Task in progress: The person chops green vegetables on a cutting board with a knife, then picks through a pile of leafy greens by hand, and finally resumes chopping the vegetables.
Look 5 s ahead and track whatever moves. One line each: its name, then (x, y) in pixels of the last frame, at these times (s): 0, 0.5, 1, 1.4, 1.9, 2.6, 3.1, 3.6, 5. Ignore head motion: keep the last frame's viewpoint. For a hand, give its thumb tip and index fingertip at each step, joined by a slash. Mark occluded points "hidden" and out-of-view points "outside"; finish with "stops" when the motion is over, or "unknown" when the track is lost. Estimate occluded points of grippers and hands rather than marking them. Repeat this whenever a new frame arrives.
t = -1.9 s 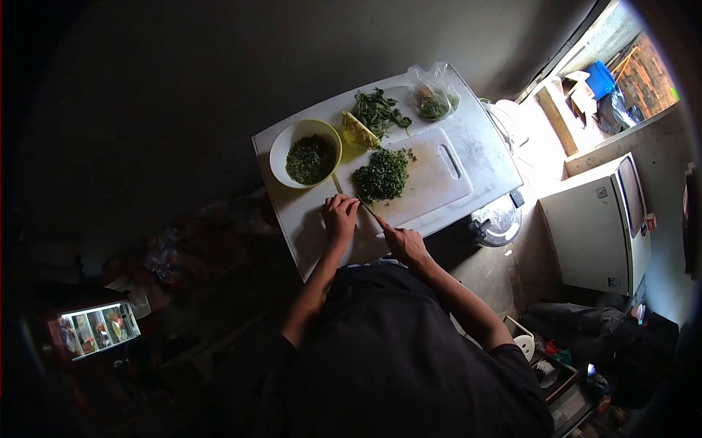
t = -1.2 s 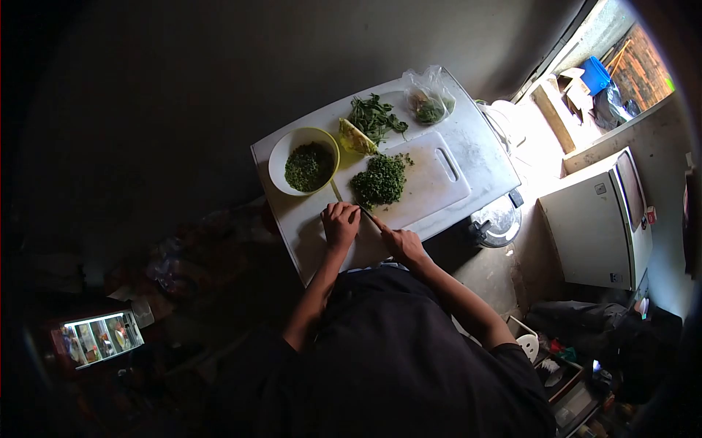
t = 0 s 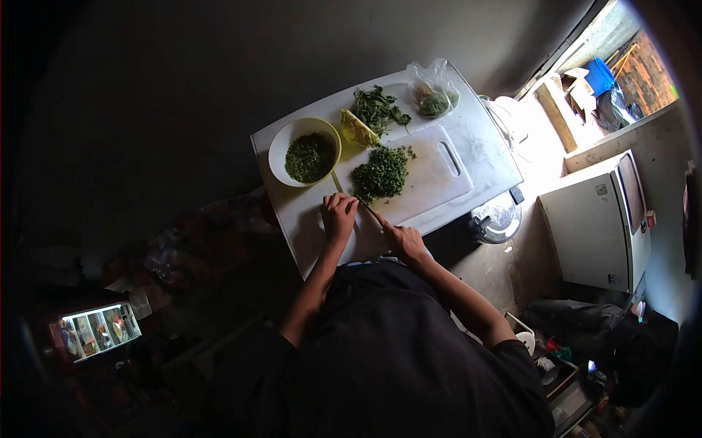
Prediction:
right hand: (390, 232)/(379, 209) (387, 228)/(375, 203) (392, 232)/(380, 209) (392, 235)/(380, 210) (386, 230)/(375, 207) (386, 228)/(379, 206) (386, 231)/(375, 208) (386, 230)/(374, 207) (391, 215)/(374, 205)

